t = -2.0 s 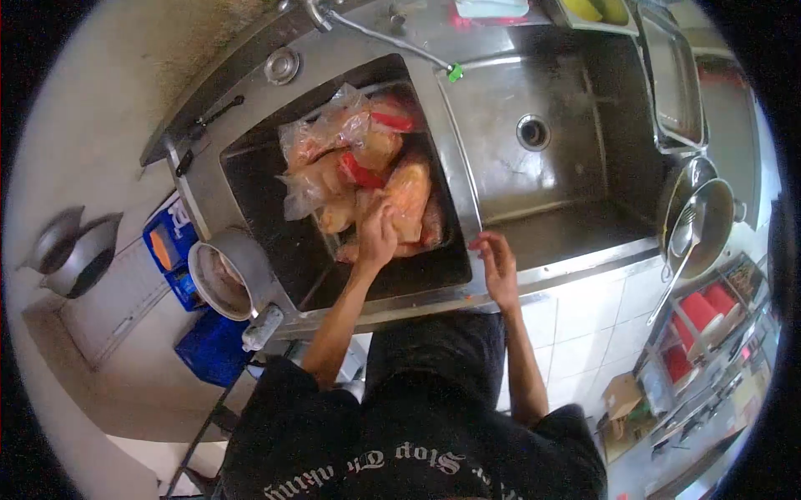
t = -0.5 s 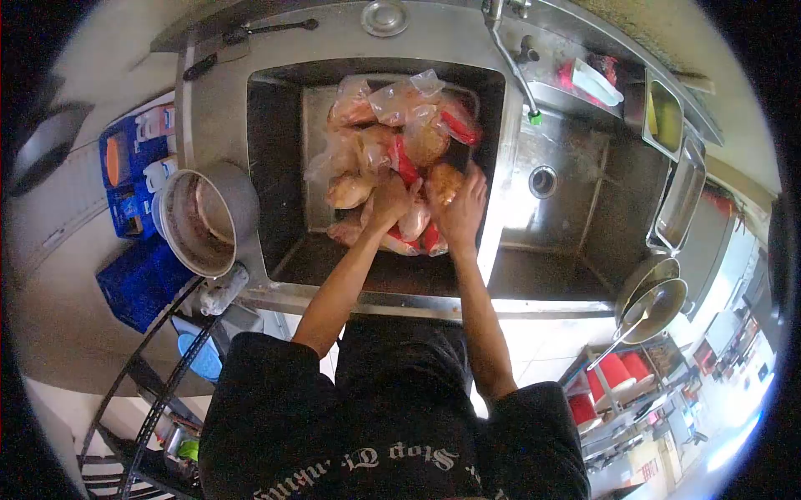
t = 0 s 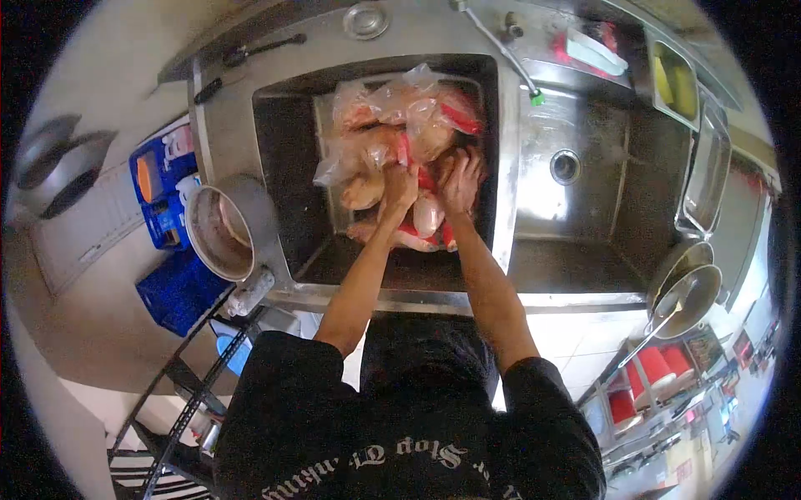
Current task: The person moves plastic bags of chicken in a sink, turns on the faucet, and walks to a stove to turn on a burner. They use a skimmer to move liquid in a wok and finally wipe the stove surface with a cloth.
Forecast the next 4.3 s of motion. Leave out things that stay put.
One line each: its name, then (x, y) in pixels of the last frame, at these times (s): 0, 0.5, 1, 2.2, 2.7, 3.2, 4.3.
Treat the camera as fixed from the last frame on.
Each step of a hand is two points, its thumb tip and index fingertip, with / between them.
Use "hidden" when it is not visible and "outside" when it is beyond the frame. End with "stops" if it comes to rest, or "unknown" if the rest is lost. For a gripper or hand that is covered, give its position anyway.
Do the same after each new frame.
red-printed bag of chicken: (408, 156) (413, 181) (385, 231) (410, 156) (415, 151) stops
clear bag of pale chicken: (373, 150) (373, 150) (373, 150) (371, 152) (375, 151) (330, 173) (383, 199)
left hand: (416, 158)/(407, 163) (399, 190)/(400, 194) (312, 230)/(322, 221) (382, 161)/(376, 169) (364, 170)/(367, 174) (305, 213)/(313, 231) (372, 249)/(387, 245)
right hand: (451, 156)/(463, 146) (479, 187)/(474, 181) (466, 225)/(454, 199) (407, 159)/(408, 137) (439, 197)/(445, 185) (409, 173)/(403, 173) (450, 199)/(439, 188)

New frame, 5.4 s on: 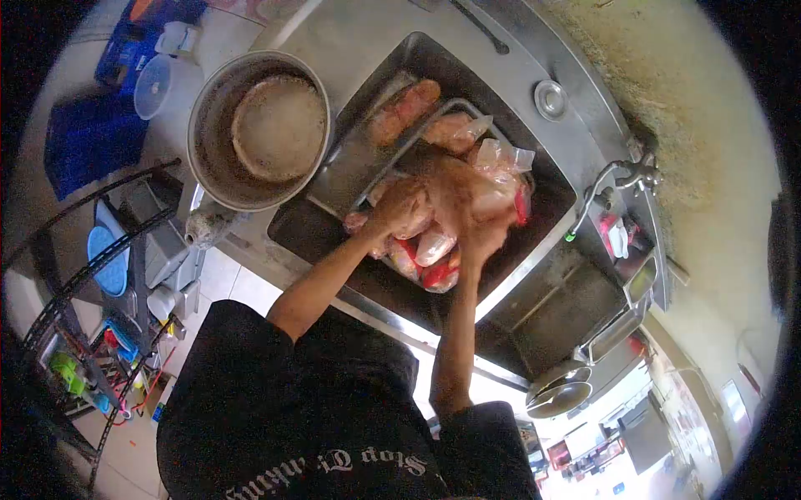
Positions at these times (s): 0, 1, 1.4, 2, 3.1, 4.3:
clear bag of pale chicken: (453, 194) (452, 194) (452, 183) (474, 187) (454, 194) (485, 207)
clear bag of reddish chicken: (404, 111) (404, 111) (402, 110) (414, 155) (425, 166) (453, 170)
left hand: (423, 191)/(420, 180) (405, 187)/(402, 171) (373, 149)/(367, 134) (393, 139)/(387, 140) (390, 217)/(393, 204) (463, 176)/(447, 138)
right hand: (472, 201)/(510, 198) (431, 172)/(480, 183) (439, 198)/(475, 195) (473, 206)/(477, 191) (449, 170)/(430, 137) (481, 196)/(495, 188)

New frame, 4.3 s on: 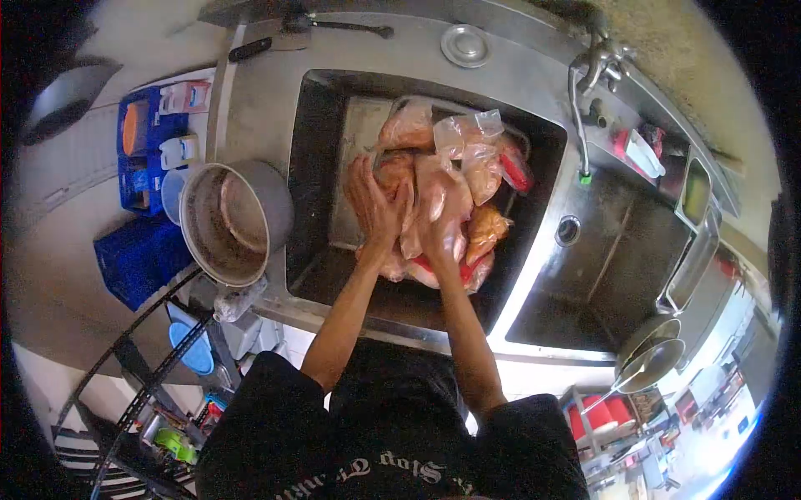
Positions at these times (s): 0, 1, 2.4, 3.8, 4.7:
red-printed bag of chicken: (513, 166) (511, 155) (514, 221) (509, 145) (519, 167)
clear bag of marinated chicken: (482, 172) (488, 182) hidden (485, 175) (489, 283)
left hand: (407, 177)/(368, 152) (502, 147)/(503, 129) (505, 201)/(503, 190) (494, 159)/(493, 146) (520, 358)/(513, 357)
right hand: (427, 189)/(440, 173) (502, 160)/(508, 149) (552, 286)/(553, 259) (494, 141)/(513, 126) (526, 235)/(492, 210)

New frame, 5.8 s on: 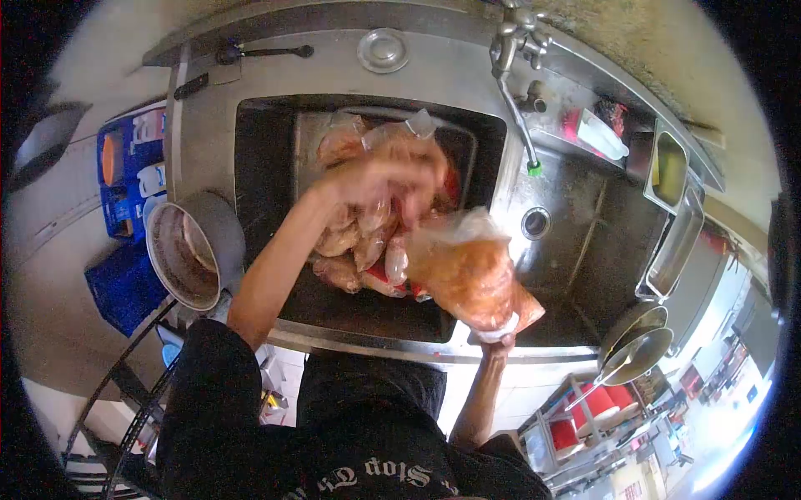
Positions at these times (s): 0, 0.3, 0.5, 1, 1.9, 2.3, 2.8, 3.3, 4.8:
clear bag of marinated chicken: (473, 278) (485, 260) (480, 235) (423, 179) (407, 173) (399, 169) stops
clear bag of marinated chicken: (394, 137) (394, 137) (394, 137) (393, 137) (488, 203) (441, 146) (472, 173) (403, 147) (385, 138)
left hand: (433, 190)/(440, 194) (442, 166)/(448, 165) (457, 134)/(465, 137) (421, 136)/(428, 121) (444, 288)/(400, 284) (364, 73)/(379, 81) (390, 119)/(385, 99) (432, 194)/(426, 170) (323, 160)/(327, 156)
right hand: (498, 333)/(505, 294) (505, 320)/(524, 293) (477, 277)/(514, 256) (398, 170)/(423, 142) (501, 219)/(497, 186) (486, 181)/(505, 150) (502, 210)/(536, 197) (400, 172)/(432, 126) (394, 154)/(384, 114)

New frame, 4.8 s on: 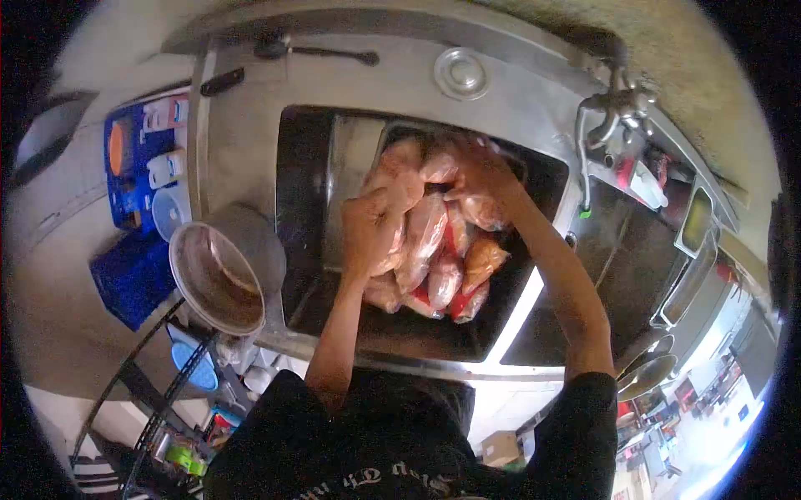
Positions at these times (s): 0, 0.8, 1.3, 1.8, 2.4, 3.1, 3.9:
clear bag of marinated chicken: (398, 160) (483, 188) (499, 202) (356, 184) (401, 161) stops
metal faucet spout with green tip: (582, 160) (582, 160) (582, 160) (582, 160) (586, 166) (590, 173) (544, 150)
left hand: (397, 196)/(400, 190) (346, 134)/(366, 124) (450, 175)/(454, 164) (501, 193)/(495, 177) (489, 299)/(492, 273) (589, 182)/(576, 163) (542, 184)/(542, 171)
right hand: (453, 182)/(448, 139) (557, 215)/(560, 196) (555, 245)/(582, 201) (368, 209)/(323, 179) (400, 167)/(384, 145) (615, 290)/(617, 275) (647, 113)/(606, 105)

